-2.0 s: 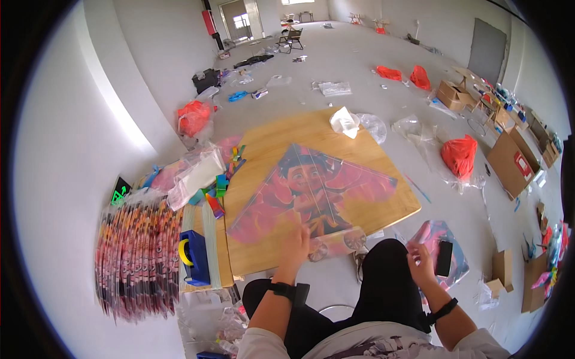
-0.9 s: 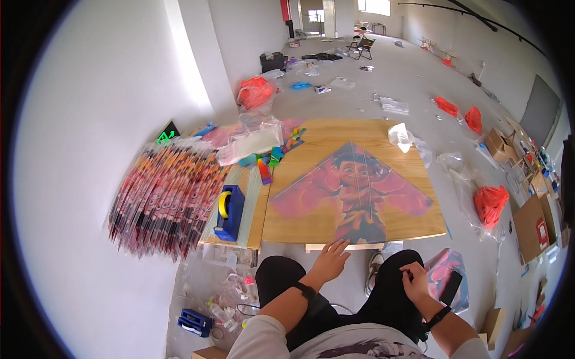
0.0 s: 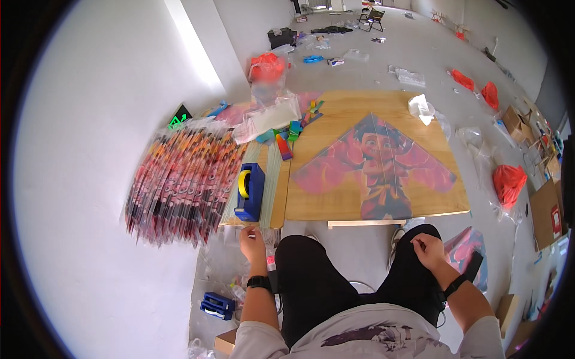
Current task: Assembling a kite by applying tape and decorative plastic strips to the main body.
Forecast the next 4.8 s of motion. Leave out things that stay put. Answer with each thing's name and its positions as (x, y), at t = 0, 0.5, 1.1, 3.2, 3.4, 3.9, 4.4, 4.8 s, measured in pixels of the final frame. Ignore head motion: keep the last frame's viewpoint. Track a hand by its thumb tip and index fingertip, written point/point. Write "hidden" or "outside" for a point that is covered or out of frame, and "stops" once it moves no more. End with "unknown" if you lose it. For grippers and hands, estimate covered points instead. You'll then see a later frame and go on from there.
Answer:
left hand: (256, 230)/(251, 228) (256, 226)/(252, 228) (257, 229)/(256, 233) (258, 235)/(259, 238) (259, 235)/(260, 238) (260, 233)/(259, 235) (292, 182)/(289, 178) (299, 150)/(300, 143)
right hand: (416, 242)/(415, 242) (417, 243)/(415, 244) (417, 244)/(415, 245) (416, 243)/(415, 246) (417, 244)/(415, 246) (417, 244)/(416, 246) (419, 247)/(419, 249) (423, 251)/(422, 252)

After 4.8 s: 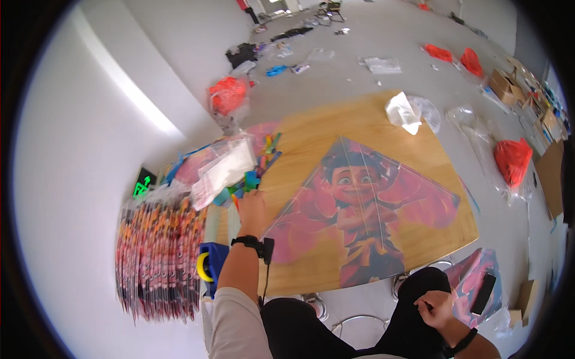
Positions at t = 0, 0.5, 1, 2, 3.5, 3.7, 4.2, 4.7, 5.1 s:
rainbow plastic strip: hidden hidden (239, 177) (227, 209) (362, 343) (365, 350) (362, 350) (362, 340) (374, 325)
left hand: (262, 201)/(261, 192) (247, 182)/(246, 182) (229, 178)/(225, 178) (230, 217)/(229, 216) (356, 341)/(353, 336) (362, 346)/(358, 340) (362, 340)/(360, 338) (358, 338)/(357, 334) (215, 286)/(211, 281)
right hand: (421, 303)/(419, 305) (422, 305)/(421, 306) (418, 304)/(417, 307) (409, 304)/(408, 303) (366, 357)/(362, 358) (372, 353)/(369, 357) (381, 338)/(378, 335) (364, 330)/(365, 326) (385, 319)/(388, 317)

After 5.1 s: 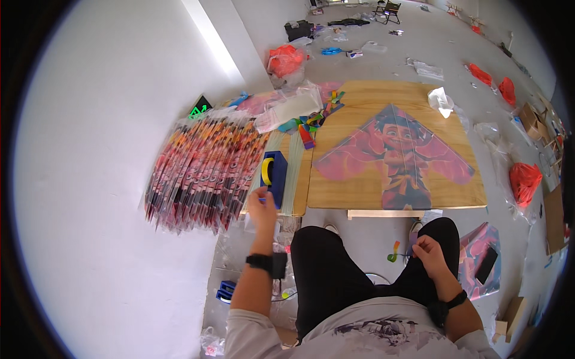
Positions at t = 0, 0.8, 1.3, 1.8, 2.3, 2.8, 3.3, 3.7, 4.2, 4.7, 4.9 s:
rainbow plastic strip: (402, 254) (404, 251) (402, 252) (400, 253) (390, 247) (398, 258) (398, 268) (404, 261) (399, 266) (401, 269) (401, 272)
piece of clear tape: hidden hidden hidden (257, 210) (363, 241) (383, 248) (382, 253) (384, 254) (384, 262) (380, 257) (376, 255)
left hand: (268, 193)/(265, 189) (250, 179)/(257, 187) (261, 208)/(261, 210) (259, 215)/(257, 212) (367, 243)/(360, 211) (381, 253)/(383, 230) (386, 266)/(398, 243) (384, 263)/(387, 234) (386, 269)/(390, 244) (383, 263)/(383, 238) (378, 257)/(375, 230)
right hand: (412, 248)/(414, 247) (405, 255)/(407, 254) (403, 254)/(405, 253) (401, 255)/(403, 255) (394, 255)/(398, 251) (401, 260)/(402, 259) (402, 264)/(399, 264) (413, 263)/(413, 264) (406, 261)/(404, 263) (406, 269)/(408, 269) (406, 271)/(408, 271)

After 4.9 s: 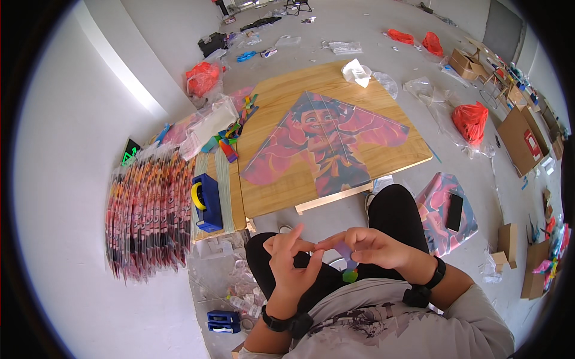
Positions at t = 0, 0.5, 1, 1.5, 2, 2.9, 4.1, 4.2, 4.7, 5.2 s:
rainbow plastic strip: (348, 258) (342, 255) (346, 255) (353, 240) (339, 239) (350, 241) (342, 236) stops
piece of clear tape: (314, 249) (315, 242) hidden hidden hidden (316, 224) (323, 223) stops
left hand: (320, 249)/(304, 225) (321, 244)/(308, 219) (322, 241)/(324, 232) (316, 233)/(309, 220) (338, 240)/(313, 199) (324, 234)/(321, 218) (301, 216)/(327, 215) stops
right hand: (352, 255)/(356, 255) (348, 257)/(351, 254) (350, 257)/(354, 255) (353, 232)/(355, 230) (346, 245)/(349, 239) (347, 235)/(346, 231) (345, 235)/(344, 233) stops

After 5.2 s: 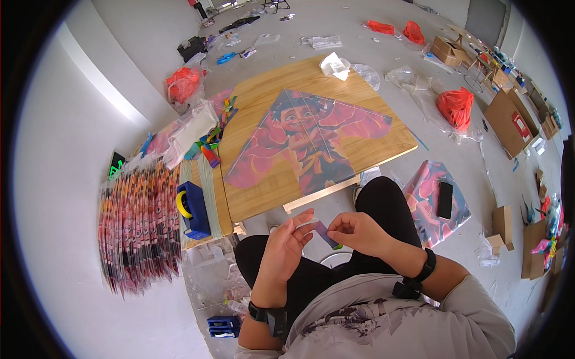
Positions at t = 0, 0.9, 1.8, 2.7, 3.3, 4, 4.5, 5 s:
rainbow plastic strip: (328, 236) (325, 232) (321, 240) (274, 206) (273, 199) (268, 205) stops
piece of clear tape: (307, 223) (316, 226) (315, 220) (263, 180) (262, 172) (261, 180) stops
left hand: (286, 220)/(308, 216) (307, 229)/(311, 219) (317, 228)/(314, 224) (271, 213)/(274, 213) (280, 212)/(287, 212) (271, 218)/(281, 219) stops
right hand: (330, 236)/(330, 234) (327, 235)/(328, 232) (317, 219)/(319, 214) (262, 183)/(264, 180) (260, 172)/(263, 170) (258, 180)/(261, 178) stops

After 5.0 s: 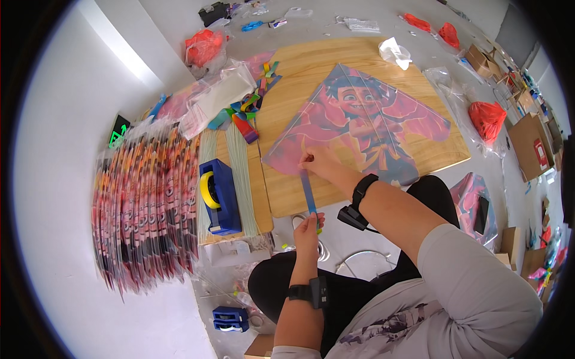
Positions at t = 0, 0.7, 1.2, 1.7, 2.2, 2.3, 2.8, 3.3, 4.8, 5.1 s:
rainbow plastic strip: (309, 197) (310, 196) (309, 197) (309, 197) (309, 196) (309, 197) (310, 199) (309, 201) (296, 203) (294, 206)
right hand: (301, 167)/(304, 164) (302, 166)/(304, 163) (301, 167)/(304, 164) (301, 167)/(304, 164) (303, 166)/(309, 159) (302, 167)/(310, 159) (302, 167)/(311, 161) (307, 146)/(313, 145) unknown

